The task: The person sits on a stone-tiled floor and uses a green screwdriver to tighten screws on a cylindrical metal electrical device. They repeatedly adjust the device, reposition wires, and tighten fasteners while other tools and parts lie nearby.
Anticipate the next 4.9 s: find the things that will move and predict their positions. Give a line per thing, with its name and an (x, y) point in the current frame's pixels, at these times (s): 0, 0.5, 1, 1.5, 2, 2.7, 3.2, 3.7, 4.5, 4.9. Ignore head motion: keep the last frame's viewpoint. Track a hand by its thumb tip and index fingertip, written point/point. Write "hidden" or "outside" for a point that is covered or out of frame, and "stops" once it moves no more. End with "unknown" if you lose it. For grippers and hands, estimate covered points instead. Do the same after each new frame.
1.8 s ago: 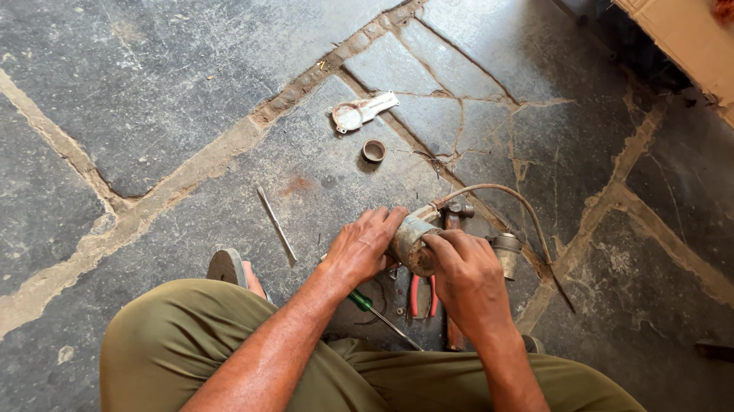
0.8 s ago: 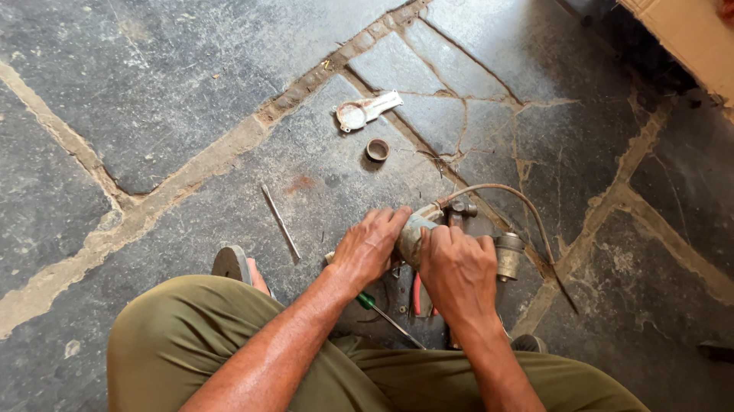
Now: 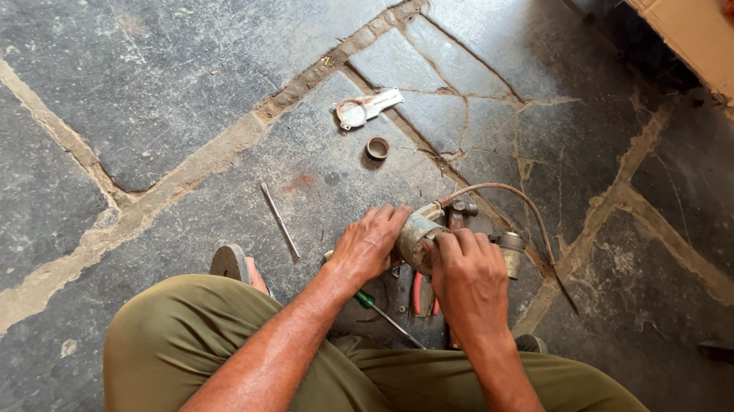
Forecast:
left hand: (384, 247)/(406, 207) (385, 244)/(407, 208) (384, 244)/(407, 209) (387, 251)/(395, 222) stops
right hand: (431, 247)/(439, 238) (437, 250)/(435, 227) (424, 233)/(439, 238) (400, 261)/(437, 217) (401, 262)/(433, 216) (399, 260)/(432, 217) (411, 255)/(442, 219) (432, 234)/(439, 231) (426, 238)/(441, 243) (429, 250)/(438, 231)

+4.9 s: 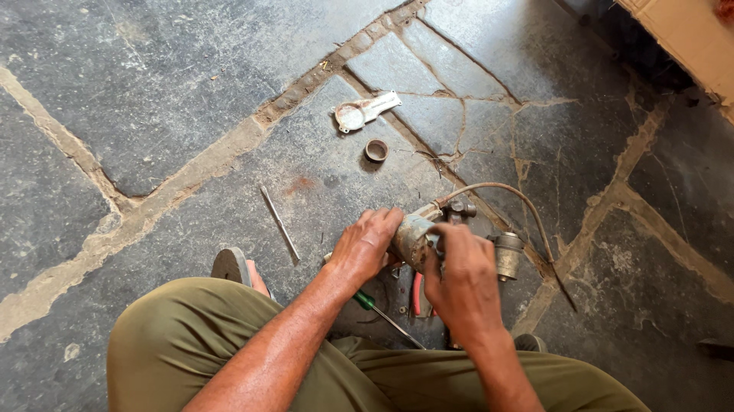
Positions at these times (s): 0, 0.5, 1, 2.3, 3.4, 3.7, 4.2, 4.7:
long thin bolt: (434, 238) (456, 242) (461, 265) (438, 266) (441, 267) (440, 268) (441, 268) hidden
right hand: (428, 251)/(437, 232) (473, 251)/(481, 244) (478, 274)/(482, 262) (443, 276)/(444, 263) (445, 275)/(449, 263) stops

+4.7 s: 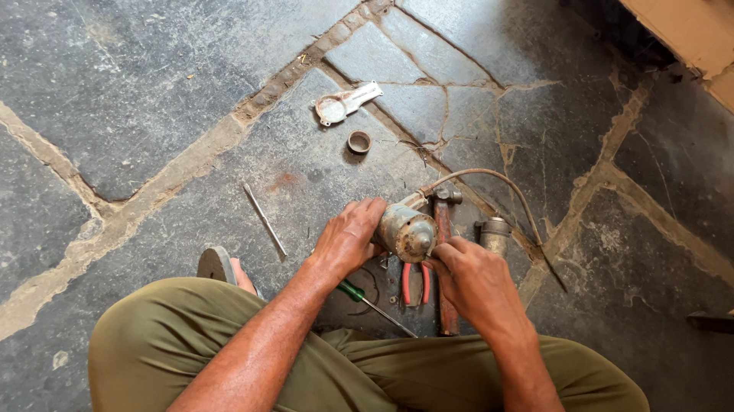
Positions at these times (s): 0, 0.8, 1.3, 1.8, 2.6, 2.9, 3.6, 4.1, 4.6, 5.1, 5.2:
cylindrical metal motor with cable: (405, 232) (410, 233) (414, 232) (416, 230) (411, 232) (410, 233) (417, 229) (423, 234) stops
green-handled screwdriver: (365, 301) (365, 301) (365, 301) (365, 301) (365, 301) (364, 300) (501, 295) (544, 318) (539, 319) (545, 308) (549, 309)
left hand: (377, 250)/(381, 212) (397, 257)/(402, 197) (399, 255)/(404, 196) (402, 254)/(405, 194) (393, 255)/(398, 195) (396, 257)/(405, 187) (424, 268)/(421, 172) (438, 269)/(425, 187) (436, 267)/(425, 187) (412, 255)/(428, 197) (413, 252)/(428, 203)
right hand: (429, 261)/(437, 256) (433, 264)/(447, 262) (435, 264)/(446, 258) (437, 249)/(443, 268) (431, 262)/(439, 260) (376, 315)/(385, 291) (479, 308)/(524, 258) (550, 307)/(638, 333) (551, 315)/(634, 341) (596, 332)/(622, 324) (604, 338)/(629, 319)

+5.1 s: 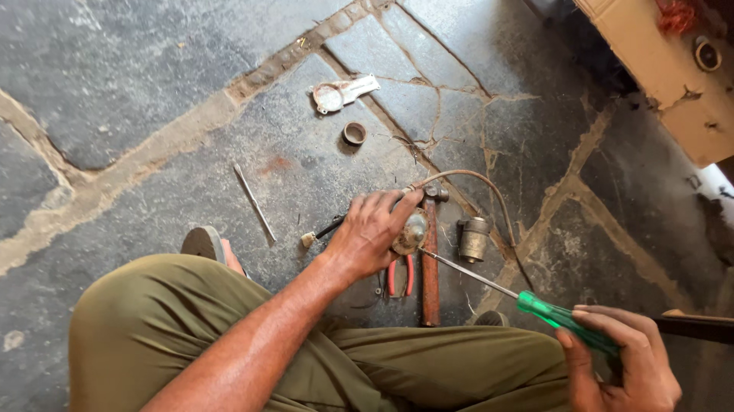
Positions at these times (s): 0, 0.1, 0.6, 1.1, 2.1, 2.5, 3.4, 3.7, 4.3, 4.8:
cylindrical metal motor with cable: (411, 229) (414, 229) (418, 227) (424, 227) stops
green-handled screwdriver: (529, 302) (530, 304) (540, 300) (543, 294) (545, 295) (546, 295) (540, 290) (550, 295) stops
left hand: (396, 249)/(418, 194) (397, 246)/(417, 199) (401, 240)/(421, 201) (398, 233)/(428, 202) stops
right hand: (566, 326)/(588, 320) (571, 332)/(592, 315) (606, 357)/(581, 303) (583, 328)/(585, 288) (579, 320)/(571, 288) (563, 324)/(566, 295) (544, 320)/(565, 285) (587, 319)/(601, 301) (559, 313)/(567, 309) (563, 305)/(568, 307)

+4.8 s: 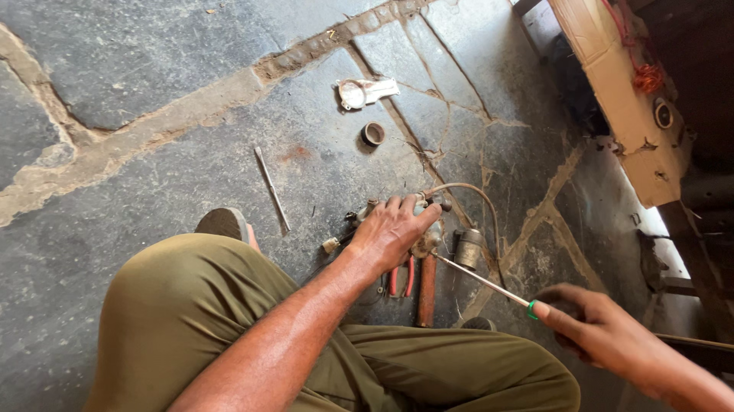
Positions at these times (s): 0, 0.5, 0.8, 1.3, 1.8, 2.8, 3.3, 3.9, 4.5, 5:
green-handled screwdriver: (530, 307) (528, 308) (527, 303) (526, 298) (521, 300) (519, 297) (525, 299) (529, 307) stops
left hand: (402, 234)/(436, 208) (407, 234)/(434, 207) (404, 234)/(433, 208) (401, 234)/(430, 209) (402, 237)/(430, 209) (403, 235)/(432, 207) (407, 233)/(434, 208) (409, 233)/(432, 209) (400, 236)/(433, 207) (430, 259)/(435, 209)
right hand: (543, 316)/(544, 318) (540, 322)/(537, 324) (536, 329)/(532, 284) (563, 321)/(541, 292) (557, 332)/(526, 285) (552, 322)/(530, 290) (546, 323)/(532, 283) (545, 334)/(550, 318) (528, 311)/(535, 310) (571, 332)/(537, 296)

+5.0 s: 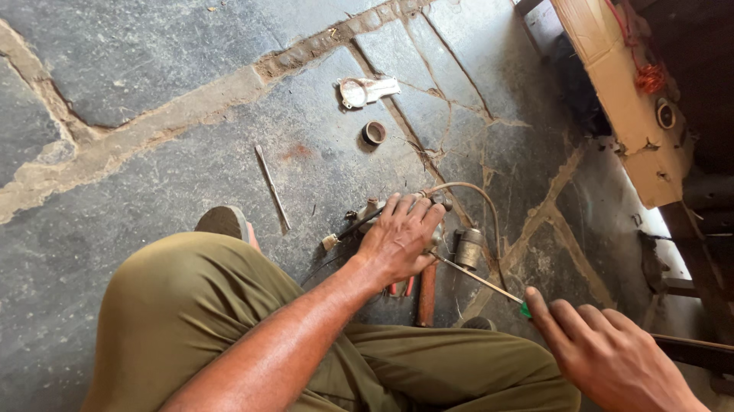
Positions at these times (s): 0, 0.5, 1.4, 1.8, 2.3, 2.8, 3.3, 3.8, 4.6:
right hand: (571, 332)/(538, 296) (547, 346)/(548, 313) (539, 340)/(538, 302) (542, 338)/(536, 304) (542, 332)/(535, 294) (542, 332)/(546, 310) (524, 332)/(533, 299) (526, 337)/(534, 296) (538, 323)/(548, 300)

